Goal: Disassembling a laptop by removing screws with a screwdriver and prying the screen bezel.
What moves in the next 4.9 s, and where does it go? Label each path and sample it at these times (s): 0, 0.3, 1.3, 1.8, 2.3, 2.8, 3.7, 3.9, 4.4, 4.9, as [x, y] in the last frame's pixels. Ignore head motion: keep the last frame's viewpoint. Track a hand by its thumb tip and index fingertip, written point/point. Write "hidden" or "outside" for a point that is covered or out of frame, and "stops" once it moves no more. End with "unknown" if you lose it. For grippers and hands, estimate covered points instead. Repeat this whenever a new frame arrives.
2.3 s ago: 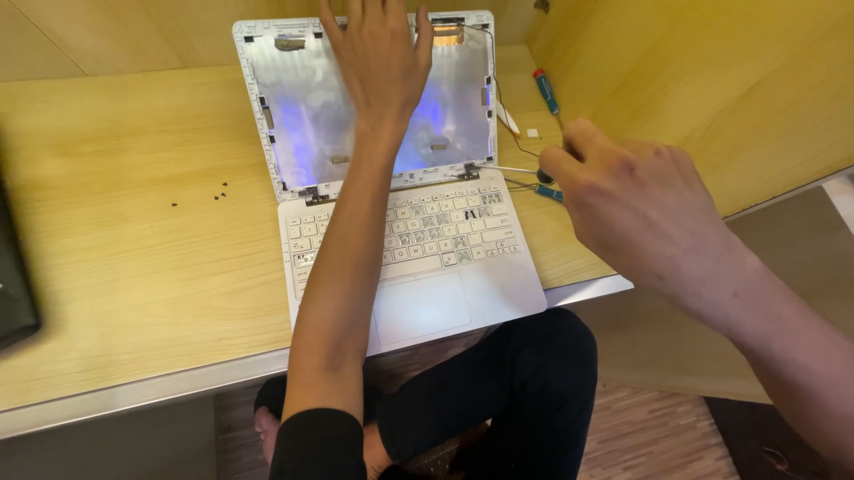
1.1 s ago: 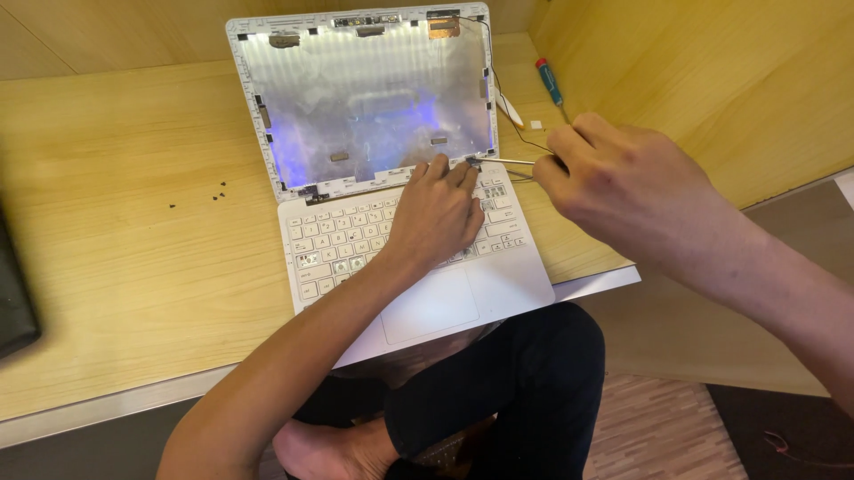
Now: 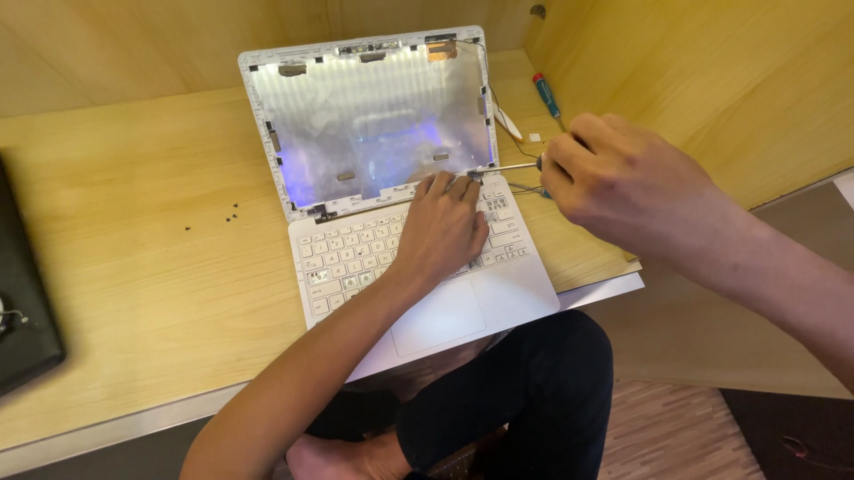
long black-handled screwdriver: [539, 164] [540, 171] [541, 171] [547, 177] [539, 170] [556, 168] [551, 171] [556, 176] [588, 115] [528, 70]
left hand: [481, 210]/[475, 194] [482, 211]/[476, 190] [480, 210]/[474, 191] [481, 209]/[473, 194] [481, 209]/[476, 189] [480, 210]/[473, 194] [480, 208]/[472, 199] [485, 210]/[474, 202] [427, 222]/[443, 193] [207, 216]/[210, 200]
right hand: [594, 153]/[573, 165] [595, 171]/[587, 190] [601, 165]/[580, 176] [551, 175]/[597, 183] [573, 167]/[586, 178] [600, 169]/[579, 168] [617, 158]/[598, 186] [557, 178]/[601, 192] [587, 126]/[603, 130] [527, 81]/[535, 84]

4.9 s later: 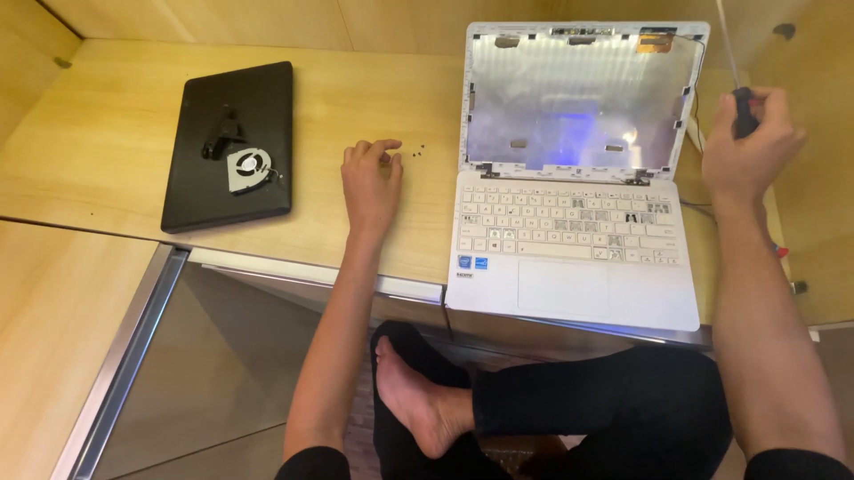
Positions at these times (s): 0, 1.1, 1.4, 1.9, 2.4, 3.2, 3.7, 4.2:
long black-handled screwdriver: [738, 85] [789, 81] [794, 91] [780, 91] [779, 92] [797, 94] [751, 258] [735, 264]
left hand: [396, 158]/[402, 146] [515, 155]/[514, 151] [632, 170]/[640, 175] [620, 172]/[615, 181] [618, 169]/[615, 180] [610, 179]/[606, 189] [612, 177]/[624, 189] [620, 174]/[639, 180]
right hand: [732, 97]/[741, 101] [786, 98]/[795, 89] [792, 109]/[803, 97] [776, 109]/[789, 98] [775, 109]/[788, 97] [791, 112]/[807, 105] [764, 279]/[766, 263] [744, 282]/[748, 265]

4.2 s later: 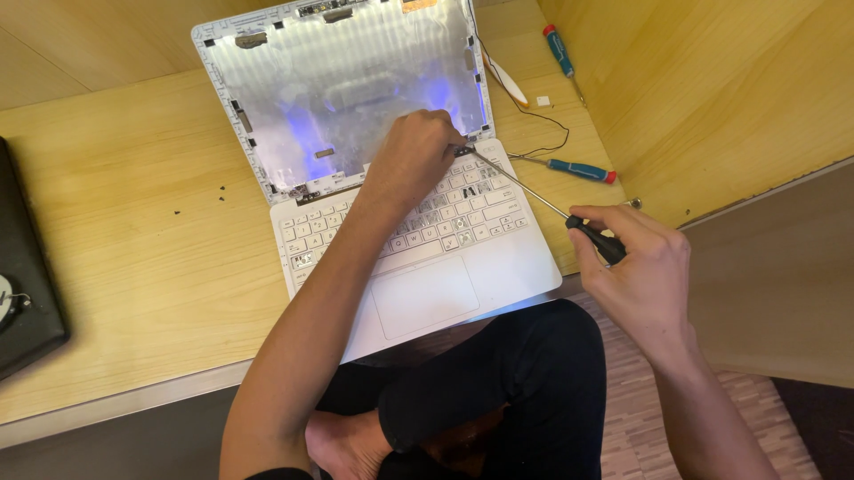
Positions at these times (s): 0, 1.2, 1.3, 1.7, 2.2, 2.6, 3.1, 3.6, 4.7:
long black-handled screwdriver: [563, 215] [560, 193] [562, 187] [555, 176] [561, 182] [560, 183] [560, 183] [565, 185] [508, 137]
left hand: [443, 146]/[465, 146] [436, 141]/[464, 141] [436, 141]/[463, 141] [443, 138]/[463, 143] [442, 139]/[447, 155] [440, 140]/[446, 156] [439, 142]/[446, 158] [449, 137]/[450, 152] [445, 127]/[463, 124]
right hand: [577, 230]/[573, 213] [576, 206]/[574, 191] [577, 198]/[573, 182] [573, 188]/[571, 175] [577, 193]/[573, 179] [577, 194]/[572, 177] [573, 194]/[571, 179] [578, 196]/[576, 181] [551, 120]/[581, 141]

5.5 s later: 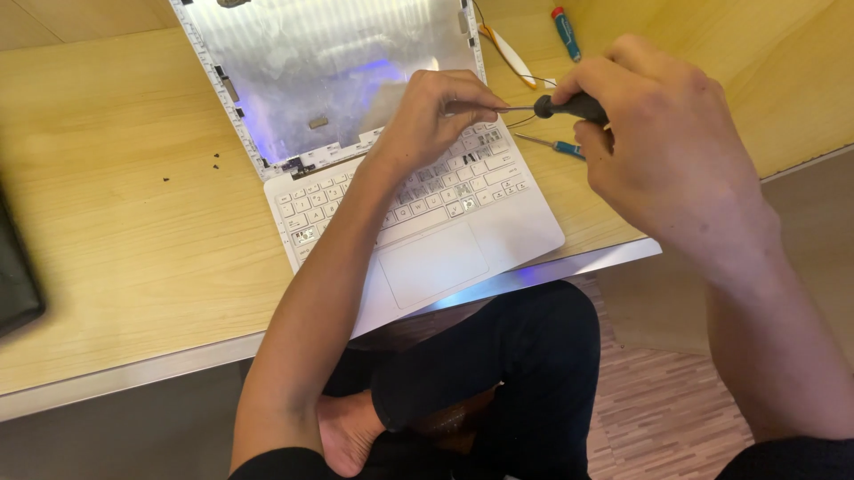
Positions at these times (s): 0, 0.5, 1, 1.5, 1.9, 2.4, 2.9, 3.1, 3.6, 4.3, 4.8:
long black-handled screwdriver: [542, 107] [558, 128] [590, 123] outside [442, 89] [430, 112] [447, 100] [442, 102] [441, 99] [489, 33] [510, 17]
left hand: [498, 114]/[511, 106] [429, 103]/[469, 86] [453, 112]/[454, 110] [447, 92]/[455, 65] [449, 84]/[447, 57] [439, 91]/[446, 53] [431, 95]/[446, 74] [431, 95]/[448, 75] [428, 100]/[450, 68] [432, 120]/[432, 129] [411, 120]/[429, 121]
right hand: [587, 122]/[560, 100] [587, 146]/[588, 124] [631, 138]/[635, 117] [522, 26]/outside [454, 93]/[454, 75] [442, 99]/[443, 88] [473, 110]/[462, 96] [470, 115]/[458, 103] [458, 107]/[459, 101] [495, 55]/[510, 64] [503, 34]/[537, 64]

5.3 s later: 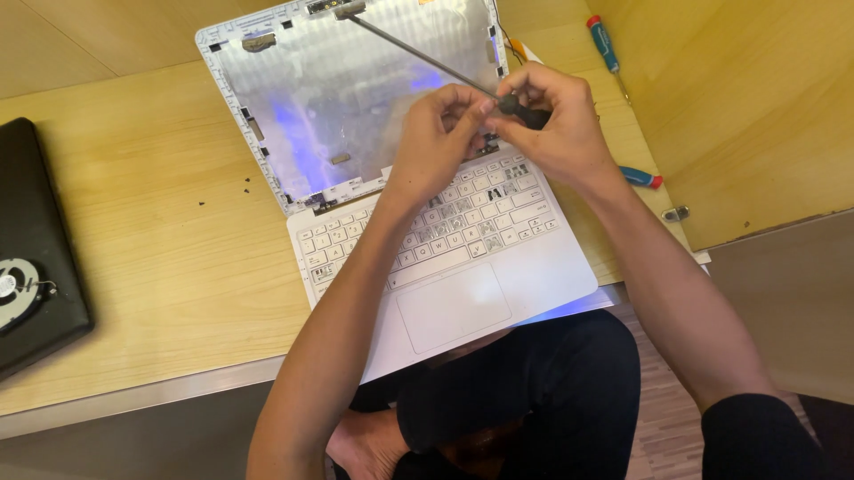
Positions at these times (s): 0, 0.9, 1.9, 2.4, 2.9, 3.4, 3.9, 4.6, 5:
long black-handled screwdriver: [488, 95] [482, 113] [460, 100] [461, 98] [457, 98] [462, 100] [471, 107] stops
left hand: [491, 103]/[494, 113] [450, 140]/[465, 138] [447, 138]/[465, 144] [442, 139]/[462, 149] [441, 140]/[459, 152] [444, 137]/[459, 149] [454, 141]/[462, 139] [469, 138]/[470, 145] [473, 136]/[475, 142]
right hand: [481, 121]/[498, 107] [491, 138]/[492, 139] [495, 137]/[492, 138] [490, 140]/[484, 134] [493, 138]/[485, 134] [488, 139]/[479, 134] [486, 142]/[476, 132] [488, 143]/[485, 133] [489, 142]/[485, 131]

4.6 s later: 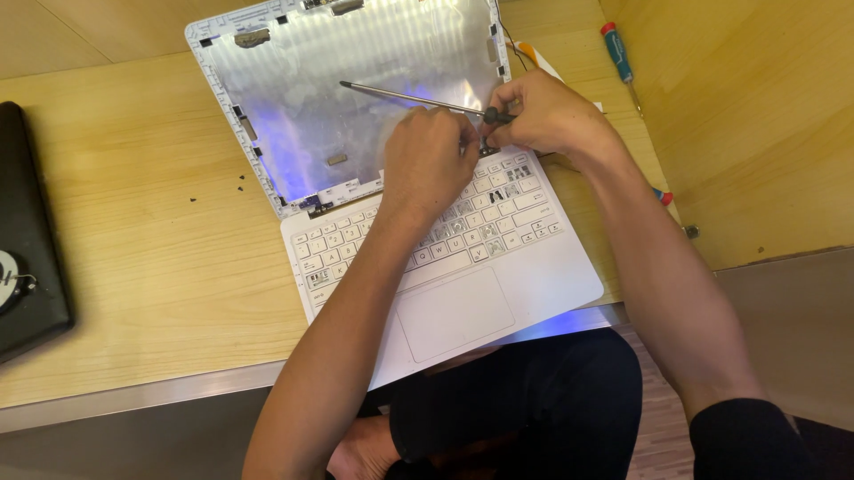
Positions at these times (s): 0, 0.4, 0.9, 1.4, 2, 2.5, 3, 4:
long black-handled screwdriver: [472, 112] [472, 110] [513, 88] [605, 193] [608, 196] [637, 183] [592, 146] [581, 208]
right hand: [488, 145]/[486, 135] [490, 144]/[485, 133] [518, 110]/[534, 122] [624, 205]/[626, 188] [629, 210]/[631, 195] [653, 204]/[656, 174] [606, 173]/[607, 150] [588, 234]/[592, 206]

